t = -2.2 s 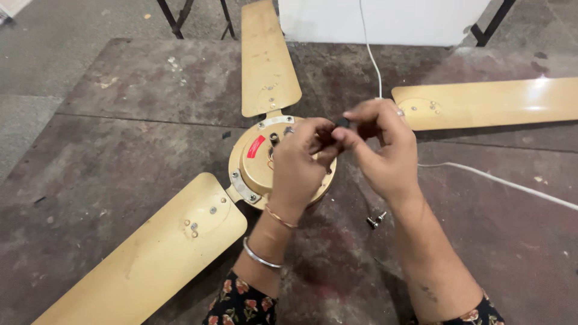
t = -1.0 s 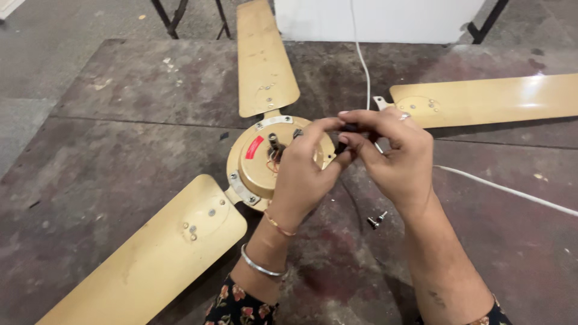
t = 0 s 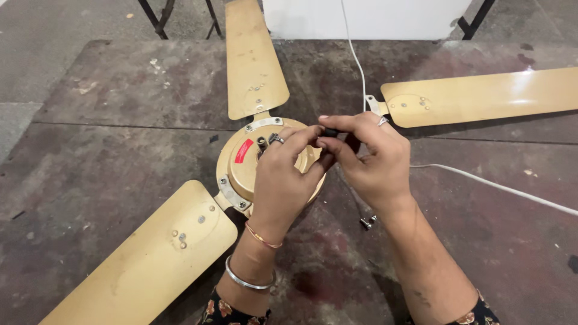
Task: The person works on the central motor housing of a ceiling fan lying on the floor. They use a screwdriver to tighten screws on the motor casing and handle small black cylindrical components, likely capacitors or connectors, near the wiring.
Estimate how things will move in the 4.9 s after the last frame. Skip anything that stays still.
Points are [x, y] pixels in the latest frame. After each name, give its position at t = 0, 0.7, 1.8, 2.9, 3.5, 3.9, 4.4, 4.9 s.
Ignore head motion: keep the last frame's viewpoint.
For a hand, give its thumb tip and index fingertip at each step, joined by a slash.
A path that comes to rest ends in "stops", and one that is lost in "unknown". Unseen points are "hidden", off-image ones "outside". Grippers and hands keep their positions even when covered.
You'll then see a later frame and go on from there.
left hand: [331, 157]/[319, 131] [325, 152]/[317, 134] [322, 156]/[320, 136] [320, 155]/[322, 131] [328, 160]/[324, 130] [338, 161]/[322, 113] [312, 157]/[319, 130] [334, 160]/[322, 125]
right hand: [325, 139]/[328, 119] [321, 150]/[326, 123] [315, 155]/[337, 129] [327, 144]/[334, 116] [331, 139]/[337, 119] [319, 144]/[355, 140] [340, 142]/[323, 124] [320, 147]/[351, 139]

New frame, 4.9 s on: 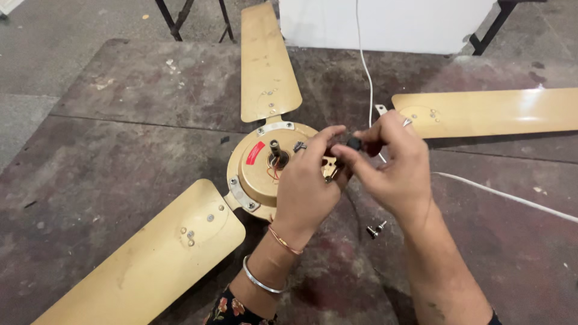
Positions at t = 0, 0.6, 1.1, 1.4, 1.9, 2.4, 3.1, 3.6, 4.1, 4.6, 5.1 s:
black-handled screwdriver: [349, 145] [344, 148] [348, 150] [345, 147] [342, 144] [346, 154] [346, 149] [344, 158] [346, 153] [345, 149] [341, 140]
left hand: [349, 165]/[340, 129] [338, 161]/[332, 116] [345, 164]/[344, 124] [333, 162]/[324, 114] [334, 153]/[313, 118] [343, 168]/[337, 135] [341, 166]/[341, 140] [345, 170]/[341, 136] [349, 171]/[342, 140] [343, 156]/[335, 135] [338, 153]/[334, 130]
right hand: [336, 150]/[368, 144] [353, 145]/[340, 129] [328, 159]/[365, 143] [349, 147]/[343, 128] [341, 151]/[347, 119] [330, 165]/[347, 132] [338, 152]/[359, 138] [341, 149]/[358, 132] [342, 150]/[351, 133] [355, 148]/[345, 129] [349, 144]/[347, 114]

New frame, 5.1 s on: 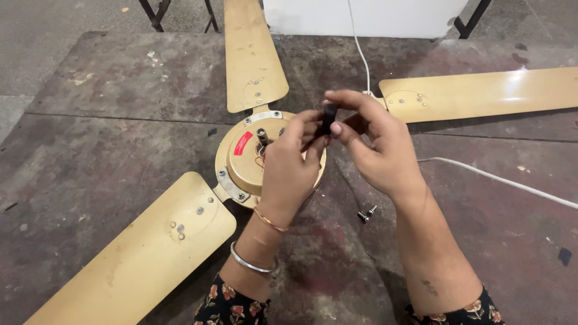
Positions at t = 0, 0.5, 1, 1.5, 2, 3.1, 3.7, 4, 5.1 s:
black-handled screwdriver: [326, 124] [335, 128] [335, 126] [338, 122] [332, 128] [333, 129] [335, 129] [335, 129] [321, 132]
left hand: [324, 137]/[318, 114] [330, 145]/[327, 124] [333, 144]/[326, 119] [328, 144]/[313, 102] [334, 140]/[328, 98] [321, 137]/[312, 110] [332, 146]/[316, 112] [328, 148]/[314, 107] [306, 143]/[315, 118]
right hand: [333, 127]/[331, 96] [316, 131]/[335, 111] [321, 129]/[331, 107] [329, 125]/[335, 106] [338, 130]/[326, 107] [335, 128]/[326, 96] [313, 137]/[350, 119] [331, 130]/[325, 107] [333, 155]/[325, 154]

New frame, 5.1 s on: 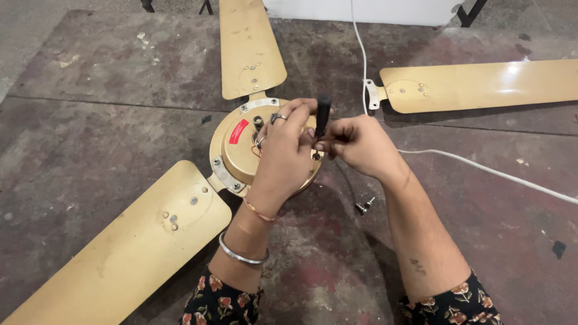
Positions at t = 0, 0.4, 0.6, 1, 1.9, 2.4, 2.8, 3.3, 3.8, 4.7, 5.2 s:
black-handled screwdriver: [322, 122] [311, 116] [308, 115] [318, 119] [334, 121] [337, 118] [341, 123] [343, 119] [337, 123] [340, 116] [336, 122]
left hand: [306, 133]/[316, 107] [317, 141]/[308, 112] [330, 135]/[314, 117] [325, 132]/[315, 115] [337, 132]/[322, 108] [334, 129]/[334, 112] [342, 137]/[335, 100] [333, 139]/[333, 114] [324, 127]/[325, 100] [330, 132]/[337, 107] [332, 134]/[325, 99]
right hand: [333, 147]/[325, 145] [320, 141]/[322, 137] [324, 141]/[327, 141] [326, 148]/[332, 104] [312, 127]/[350, 115] [348, 114]/[340, 96] [338, 120]/[350, 104] [325, 123]/[363, 110] [335, 119]/[341, 98] [341, 123]/[339, 95] [340, 116]/[344, 96]

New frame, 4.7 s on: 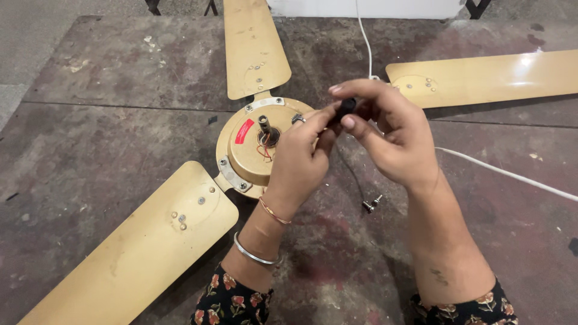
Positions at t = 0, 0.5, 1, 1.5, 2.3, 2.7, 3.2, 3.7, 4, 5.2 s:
black-handled screwdriver: [342, 113] [339, 119] [344, 119] [337, 116] [346, 122] [341, 117] [335, 114] [341, 116] [346, 119] [338, 125]
left hand: [333, 129]/[339, 103] [335, 131]/[326, 97] [345, 133]/[331, 112] [334, 123]/[325, 94] [341, 140]/[333, 112] [341, 132]/[330, 114] [332, 123]/[331, 99] [331, 131]/[330, 106] [343, 140]/[338, 110] [328, 131]/[327, 106]
right hand: [343, 120]/[341, 92] [342, 113]/[345, 92] [322, 125]/[364, 116] [368, 98]/[366, 85] [339, 112]/[368, 101] [320, 125]/[345, 100] [342, 115]/[334, 92] [325, 124]/[349, 104] [324, 126]/[362, 105] [342, 120]/[343, 99]

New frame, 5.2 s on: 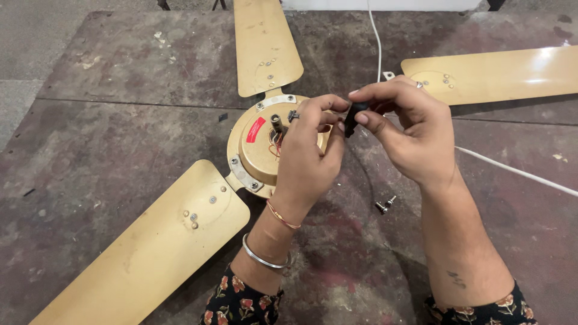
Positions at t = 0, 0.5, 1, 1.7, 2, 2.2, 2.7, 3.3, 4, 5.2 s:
black-handled screwdriver: [351, 122] [360, 112] [353, 119] [345, 107] [328, 112] [343, 113] [353, 116] [359, 117] [350, 112] [354, 114]
left hand: [341, 128]/[341, 102] [353, 130]/[354, 102] [341, 121]/[336, 104] [340, 120]/[335, 96] [322, 116]/[319, 92] [336, 121]/[337, 96] [351, 132]/[344, 96] [349, 132]/[345, 108] [350, 128]/[339, 100] [349, 126]/[350, 101]
right hand: [356, 116]/[358, 94] [351, 118]/[379, 105] [358, 119]/[363, 85] [358, 108]/[368, 76] [373, 105]/[357, 127] [378, 104]/[362, 68] [356, 111]/[356, 94] [341, 122]/[376, 102] [336, 115]/[365, 100] [358, 110]/[357, 90]

